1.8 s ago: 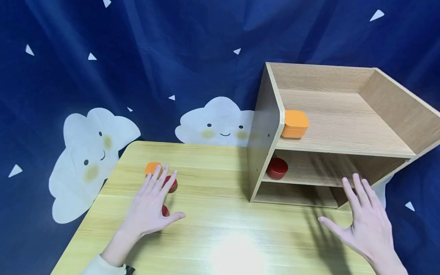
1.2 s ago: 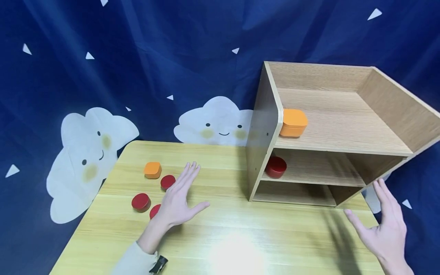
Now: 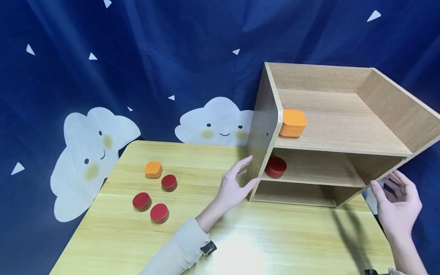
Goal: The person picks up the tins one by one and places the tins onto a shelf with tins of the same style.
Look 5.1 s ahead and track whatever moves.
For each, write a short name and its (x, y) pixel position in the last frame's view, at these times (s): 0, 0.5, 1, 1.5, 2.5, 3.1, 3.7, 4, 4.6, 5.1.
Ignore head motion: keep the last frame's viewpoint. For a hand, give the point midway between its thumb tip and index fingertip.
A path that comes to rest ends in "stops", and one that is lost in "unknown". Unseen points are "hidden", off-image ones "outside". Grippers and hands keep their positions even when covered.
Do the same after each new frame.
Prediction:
wooden shelf unit: (329, 137) (329, 137) (329, 137) (329, 137) (319, 137) (309, 137) (295, 136) (286, 136) (271, 134) (259, 133)
left hand: (254, 169) (262, 165) (264, 163) (263, 163) (252, 162) (241, 162) (227, 162) (219, 161) (204, 161) (193, 160)
right hand: (384, 177) (383, 177) (383, 176) (383, 176) (373, 178) (361, 177) (347, 176) (339, 175) (323, 172) (311, 169)

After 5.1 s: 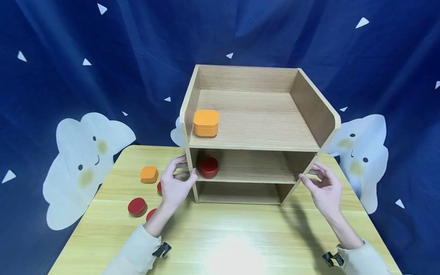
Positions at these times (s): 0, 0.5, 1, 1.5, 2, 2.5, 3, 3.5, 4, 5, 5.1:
wooden shelf unit: (254, 135) (244, 134) (236, 132) stops
round red tin: (137, 208) (137, 208) (137, 208) (137, 208) (137, 208) (137, 208) (137, 208) (137, 208) (137, 206) (169, 203) (173, 203)
left hand: (189, 164) (181, 164) (175, 162) (175, 162) (173, 165) (153, 182) (140, 200) (137, 207) (137, 208) (169, 204) (174, 204)
right hand: (305, 170) (297, 169) (290, 168) stops

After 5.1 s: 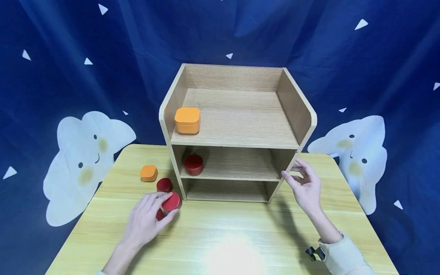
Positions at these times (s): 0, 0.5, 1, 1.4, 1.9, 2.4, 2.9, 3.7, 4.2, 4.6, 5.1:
round red tin: (171, 202) (195, 196) (213, 182) (220, 175) (220, 173) (218, 167) stops
left hand: (173, 203) (195, 197) (214, 183) (221, 176) (222, 175) (220, 169) (218, 167) (191, 192) (166, 202) (159, 211) (154, 219)

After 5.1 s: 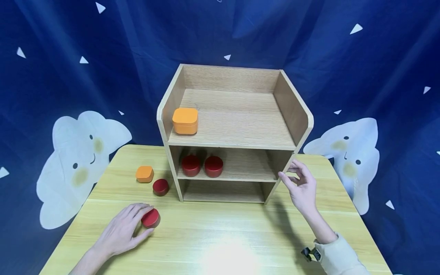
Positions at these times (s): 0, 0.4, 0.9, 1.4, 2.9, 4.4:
round red tin: (151, 218) (151, 219) (152, 218) (161, 218) (210, 198) (235, 182)
left hand: (151, 220) (149, 222) (151, 221) (161, 221) (209, 200) (236, 183)

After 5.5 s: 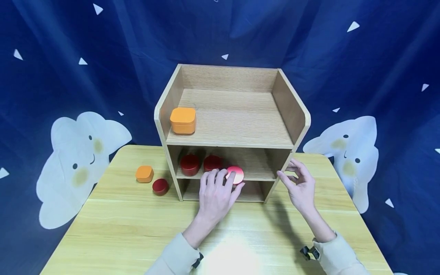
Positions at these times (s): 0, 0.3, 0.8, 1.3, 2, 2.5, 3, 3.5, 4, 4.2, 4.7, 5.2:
left hand: (237, 178) (237, 175) (237, 170) (239, 174) (219, 193) (193, 200) (166, 196) (160, 193) (158, 190) stops

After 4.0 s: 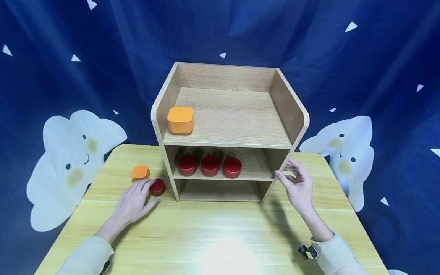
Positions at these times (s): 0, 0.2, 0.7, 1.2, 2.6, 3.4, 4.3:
round red tin: (157, 187) (157, 187) (158, 186) (158, 186) (157, 194) (177, 199) (225, 199)
left hand: (154, 191) (155, 190) (155, 189) (154, 190) (154, 196) (175, 199) (223, 200)

